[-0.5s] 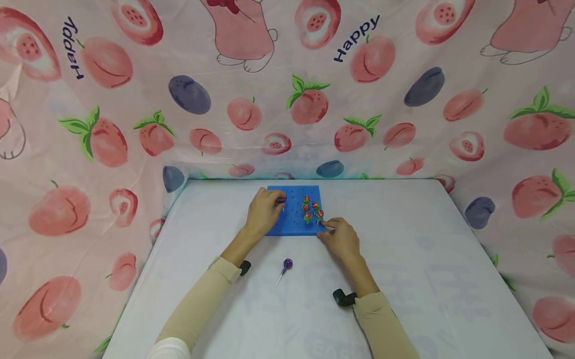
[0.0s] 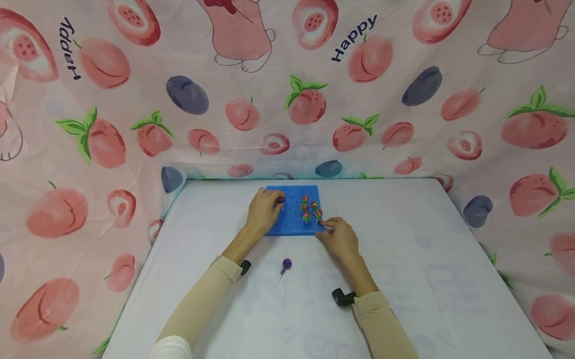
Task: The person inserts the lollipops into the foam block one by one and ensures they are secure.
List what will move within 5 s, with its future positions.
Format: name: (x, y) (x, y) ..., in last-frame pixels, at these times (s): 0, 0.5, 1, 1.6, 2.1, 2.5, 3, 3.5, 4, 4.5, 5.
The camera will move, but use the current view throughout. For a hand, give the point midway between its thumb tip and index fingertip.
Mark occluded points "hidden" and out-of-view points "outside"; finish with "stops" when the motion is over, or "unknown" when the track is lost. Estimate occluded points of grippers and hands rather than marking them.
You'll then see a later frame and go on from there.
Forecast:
left hand: (285, 201) (286, 201) (286, 202) (287, 201) (287, 201) (287, 203) (287, 204) (285, 212) (294, 247) (297, 263) (294, 268)

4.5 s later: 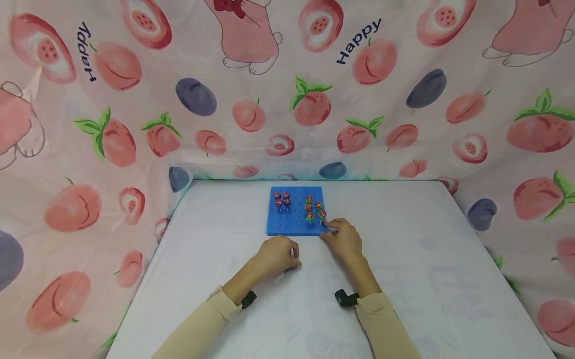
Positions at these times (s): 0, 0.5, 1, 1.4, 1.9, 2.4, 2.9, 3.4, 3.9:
purple lollipop: (291, 262) (292, 261) (286, 235) (279, 213) (278, 206) (278, 206) (278, 205) (278, 205) hidden
left hand: (301, 262) (298, 267) (292, 237) (284, 213) (281, 206) stops

